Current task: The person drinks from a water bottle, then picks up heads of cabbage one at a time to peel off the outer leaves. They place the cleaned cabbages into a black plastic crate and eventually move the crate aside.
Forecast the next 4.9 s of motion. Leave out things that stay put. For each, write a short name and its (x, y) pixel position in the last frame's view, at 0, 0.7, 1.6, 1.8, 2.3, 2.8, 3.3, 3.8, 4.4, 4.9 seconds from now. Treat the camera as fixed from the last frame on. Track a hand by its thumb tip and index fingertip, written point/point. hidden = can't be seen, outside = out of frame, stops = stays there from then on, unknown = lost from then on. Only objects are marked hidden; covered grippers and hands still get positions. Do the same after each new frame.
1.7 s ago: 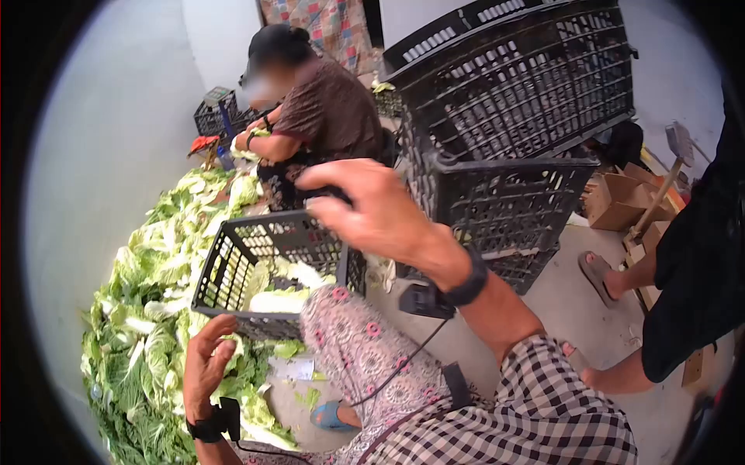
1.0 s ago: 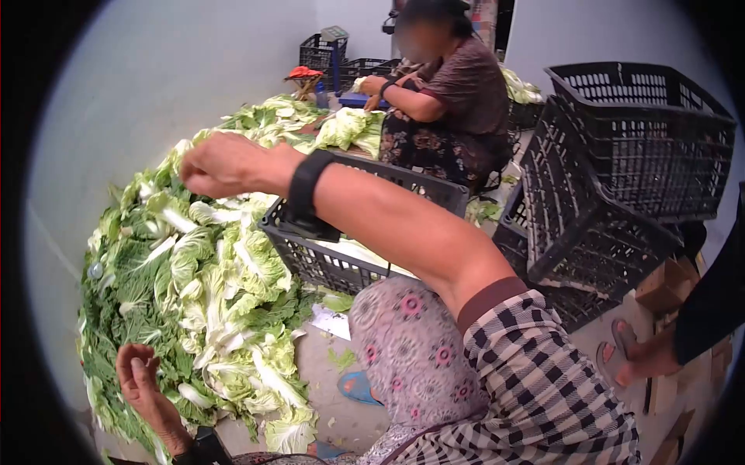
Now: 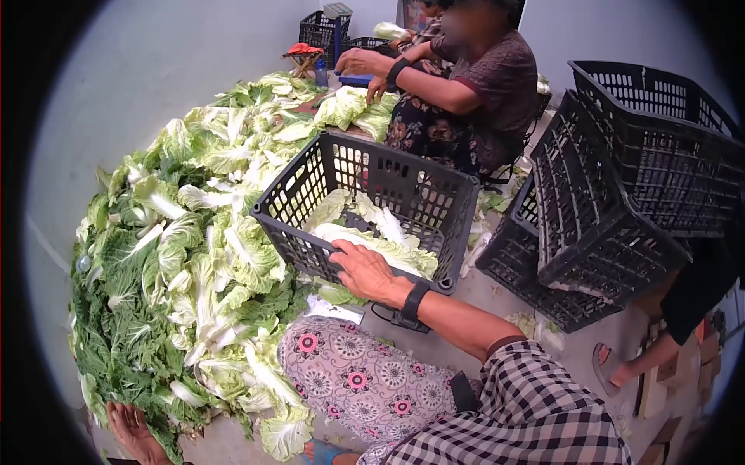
napa cabbage with pale green leaves: hidden hidden hidden hidden hidden outside (151, 428) (149, 445) (143, 438) (131, 429)
right hand: (345, 278)/(336, 261) (290, 296)/(280, 285) (228, 310)/(211, 302) (186, 310)/(167, 302) (167, 376)/(148, 368) unknown

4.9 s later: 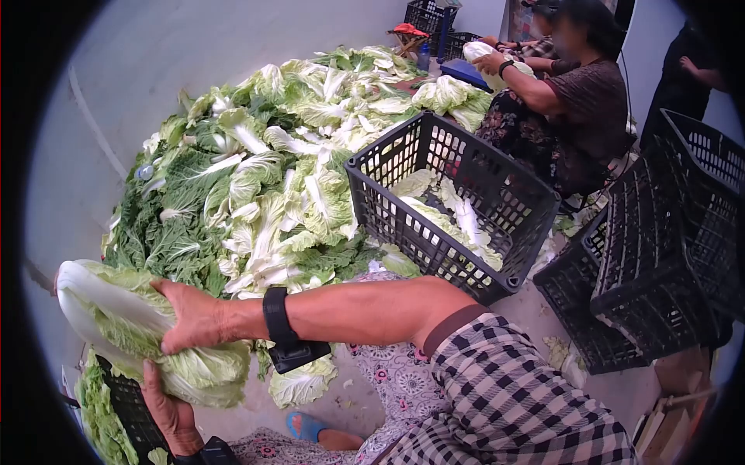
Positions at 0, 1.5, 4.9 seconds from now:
napa cabbage with pale green leaves: (151, 331) (456, 196) (467, 58)
left hand: (144, 363)/(147, 339) (181, 357)/(182, 341) unknown
right hand: (169, 352)/(138, 288) (467, 197)/(469, 169) unknown

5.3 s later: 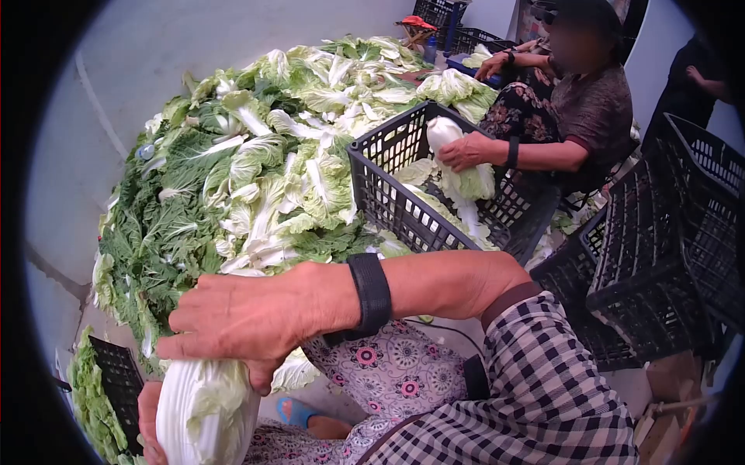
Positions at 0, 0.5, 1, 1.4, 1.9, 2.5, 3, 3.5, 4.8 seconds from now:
compact white napa cabbage: (207, 413) (188, 259) (431, 146) (476, 175) (472, 195) hidden hidden hidden hidden
napa cabbage with loose leaves: hidden hidden hidden hidden hidden hidden outside outside (135, 334)
left hand: (162, 437)/(150, 400) (135, 394)/(138, 358) (147, 400)/(147, 368) (150, 388)/(153, 359) (150, 384)/(155, 358) outside/(125, 458) unknown
right hand: (268, 384)/(178, 355) (247, 293)/(208, 210) (436, 162)/(450, 131) (473, 182)/(484, 169) (458, 188)/(466, 176) (328, 209)/(320, 187) (256, 249)/(248, 222) (213, 289)/(206, 257) (155, 367)/(135, 268)

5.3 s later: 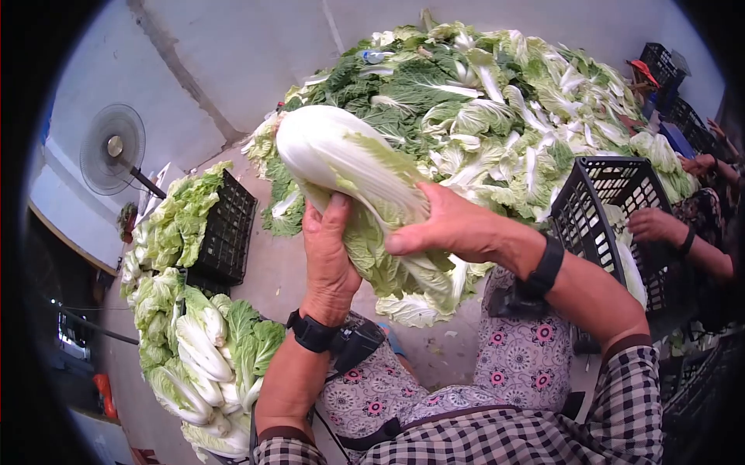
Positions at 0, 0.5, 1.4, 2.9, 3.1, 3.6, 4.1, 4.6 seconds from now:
napa cabbage with loose leaves: (363, 195) (400, 194) (634, 173) hidden hidden hidden hidden hidden
long pale napa cabbage: (178, 395) (178, 395) (178, 395) (178, 395) (178, 395) (169, 395) (128, 354) (360, 286)
left hand: (341, 191)/(339, 168) (389, 204)/(399, 190) (406, 225)/(405, 201) (202, 343)/(175, 326) (172, 392)/(148, 394) (184, 398)/(164, 408) (123, 379)/(129, 358) (309, 273)/(326, 252)
right hand: (392, 247)/(387, 178) (416, 231)/(416, 168) (640, 191)/(644, 165) (542, 189)/(533, 161) (507, 180)/(500, 150) (481, 180)/(473, 152) (465, 186)/(452, 134) (403, 280)/(337, 229)

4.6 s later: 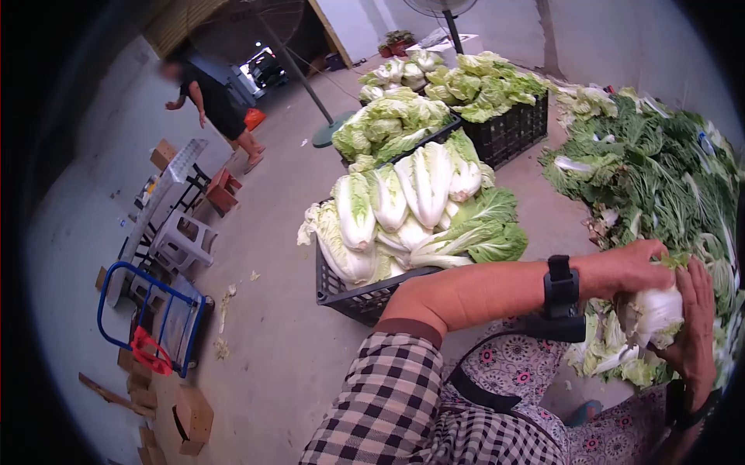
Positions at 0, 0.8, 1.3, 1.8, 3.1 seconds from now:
long pale napa cabbage: (658, 308) (693, 278) hidden hidden hidden
white-stemmed napa cabbage: (426, 184) (426, 184) (426, 184) (429, 173) (667, 254)
left hand: (676, 274)/(663, 265) (692, 301)/(694, 240) (713, 296)/(714, 249) (445, 173)/(417, 157) (660, 237)/(660, 235)
right hand: (661, 332)/(691, 267) (711, 326)/(724, 281) unknown

